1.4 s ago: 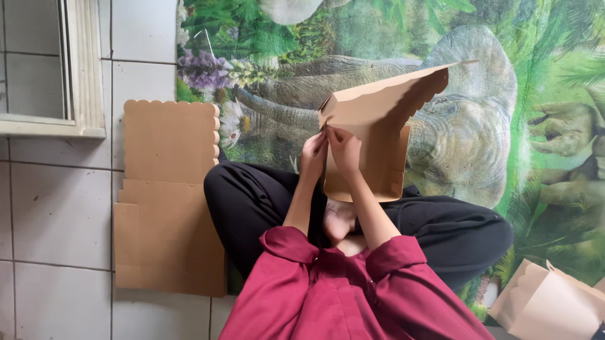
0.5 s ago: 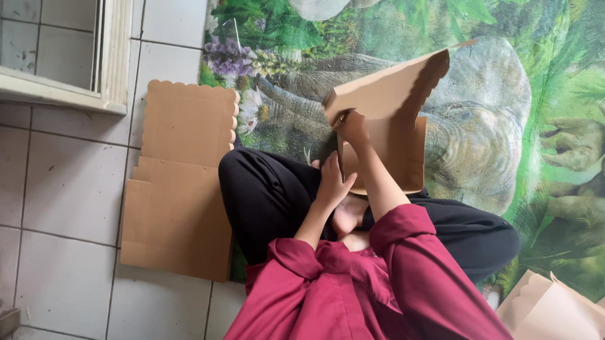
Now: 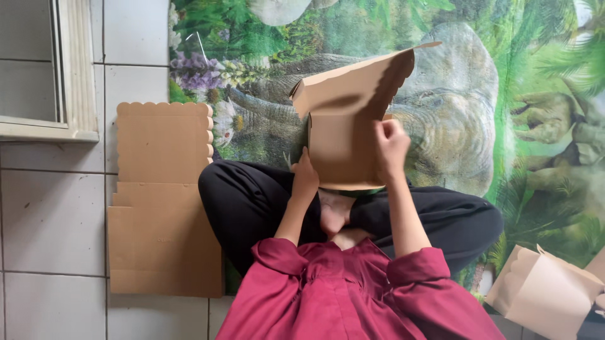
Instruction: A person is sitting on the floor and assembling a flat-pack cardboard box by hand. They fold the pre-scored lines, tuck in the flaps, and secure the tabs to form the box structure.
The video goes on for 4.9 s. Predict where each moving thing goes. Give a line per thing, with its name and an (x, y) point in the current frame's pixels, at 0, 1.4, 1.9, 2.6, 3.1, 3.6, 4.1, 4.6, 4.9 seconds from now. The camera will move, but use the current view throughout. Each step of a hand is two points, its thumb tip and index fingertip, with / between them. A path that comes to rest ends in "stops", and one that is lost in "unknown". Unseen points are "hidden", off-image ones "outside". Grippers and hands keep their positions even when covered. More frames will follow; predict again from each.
left hand: (310, 169)/(305, 147) (374, 125)/(372, 120) (381, 123)/(377, 121) (372, 132)/(370, 128) (380, 135)/(377, 131) (376, 136)/(373, 135) (386, 127)/(383, 131) (380, 131)/(382, 131) (385, 134)/(380, 129)
right hand: (377, 123)/(377, 128) (391, 123)/(387, 120) (383, 124)/(385, 125) (384, 132)/(386, 135) (385, 131)/(387, 135) (394, 140)/(394, 134) (385, 152)/(378, 143) (390, 151)/(388, 138) (381, 143)/(395, 133)

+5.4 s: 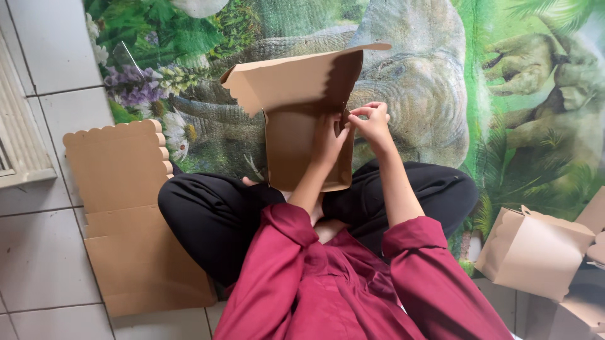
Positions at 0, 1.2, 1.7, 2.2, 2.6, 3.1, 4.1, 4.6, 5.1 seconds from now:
left hand: (348, 128)/(338, 117) (346, 133)/(344, 132) (341, 134)/(341, 132) (343, 135)/(342, 133) (346, 127)/(342, 122) (331, 144)/(339, 118) (347, 105)/(340, 99) (339, 103)/(334, 102) (337, 109)/(332, 107)
right hand: (350, 117)/(352, 116) (330, 117)/(371, 95) (336, 112)/(352, 107) (343, 125)/(354, 109) (350, 112)/(350, 113) (345, 116)/(346, 112) (350, 118)/(342, 105) (345, 113)/(353, 103) (338, 111)/(346, 104)

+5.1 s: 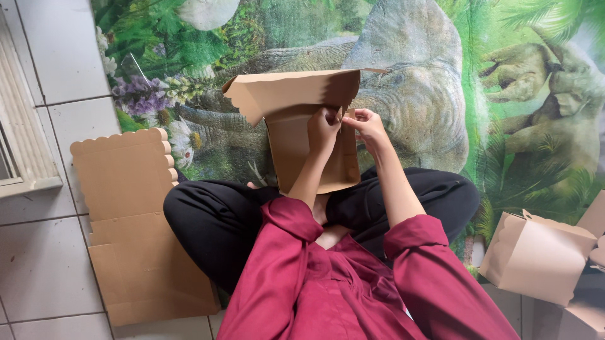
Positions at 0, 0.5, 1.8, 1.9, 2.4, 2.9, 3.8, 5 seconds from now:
right hand: (340, 119)/(348, 113) (338, 113)/(348, 110) (340, 118)/(348, 116) (342, 116)/(349, 116) (346, 112)/(349, 115) (346, 116)/(347, 119) (343, 125)/(349, 127) (343, 120)/(348, 122)

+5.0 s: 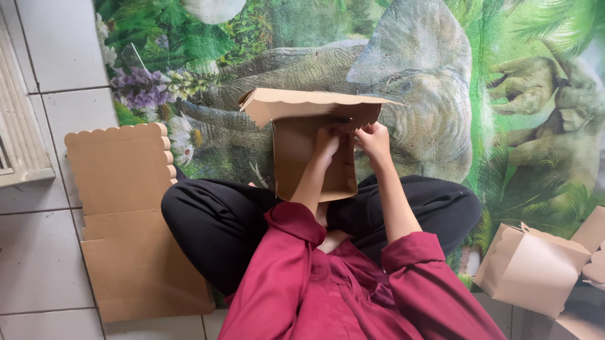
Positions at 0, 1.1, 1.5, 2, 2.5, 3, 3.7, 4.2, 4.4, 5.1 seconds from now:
brown cardboard box with scalloped lid: (308, 138) (338, 114) (327, 118) (326, 123) (327, 120) (320, 122) (316, 133) (313, 147) (308, 152) (307, 153)
left hand: (343, 128)/(347, 128) (278, 188)/(277, 166) (287, 181)/(285, 165) (289, 181)/(286, 166) (289, 178)/(285, 164) (285, 151)/(265, 135) (271, 118)/(268, 115) (270, 137)/(261, 123) (223, 145)/(248, 144) (262, 174)/(259, 162)
right hand: (349, 126)/(354, 128) (362, 110)/(369, 121) (358, 112)/(366, 117) (359, 107)/(361, 117) (357, 104)/(361, 113) (355, 105)/(362, 111) (355, 110)/(351, 110) (353, 133)/(351, 108) (354, 134)/(344, 116) (306, 195)/(292, 172)

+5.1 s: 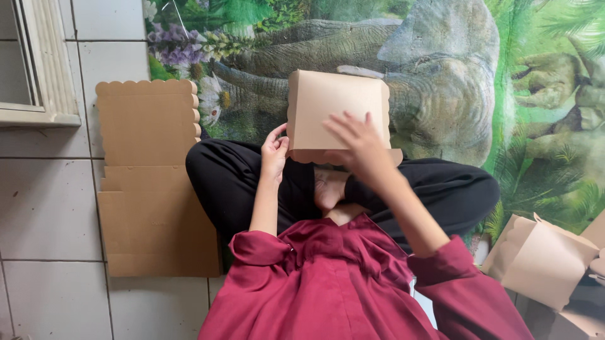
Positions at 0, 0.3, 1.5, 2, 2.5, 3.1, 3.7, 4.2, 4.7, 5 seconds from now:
brown cardboard box with scalloped lid: (338, 115) (340, 116) (338, 112) (343, 108) (349, 95) (350, 92) (348, 92) (341, 103) (335, 104) (336, 103)
left hand: (288, 137)/(286, 126) (293, 143)/(289, 130) (293, 142)/(288, 137) (288, 134)/(283, 125) (297, 110)/(295, 106) (291, 91)/(294, 96) (286, 110)/(288, 97) (286, 132)/(291, 135) (275, 155)/(254, 146) (367, 145)/(358, 148)
right hand: (338, 150)/(329, 123) (328, 164)/(316, 140) (318, 156)/(312, 133) (308, 156)/(299, 135) (309, 120)/(303, 95) (300, 104)/(300, 86) (299, 139)/(300, 92) (400, 129)/(394, 123) (382, 136)/(385, 129) (380, 133)/(385, 128)

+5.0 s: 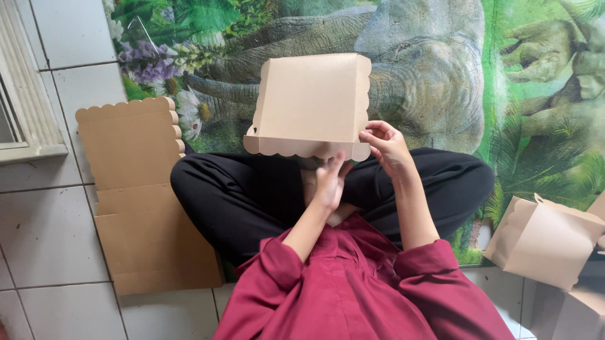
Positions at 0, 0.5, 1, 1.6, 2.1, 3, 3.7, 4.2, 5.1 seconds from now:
brown cardboard box with scalloped lid: (311, 107) (320, 103) (318, 93) (317, 91) (316, 90) (319, 89) (319, 89) stops
left hand: (346, 148)/(339, 150) (366, 129)/(356, 126) (363, 113)/(355, 113) (362, 113)/(351, 112) (361, 116)/(350, 116) (360, 120)/(349, 121) (356, 125)/(351, 120) (364, 126)/(359, 127) (360, 129)/(357, 123)
right hand: (360, 133)/(366, 126) (371, 124)/(381, 114) (385, 100)/(379, 99) (378, 108)/(376, 104) (391, 105)/(386, 103) (375, 130)/(382, 121) (371, 115)/(377, 110) (374, 102)/(375, 96) (358, 122)/(366, 119)

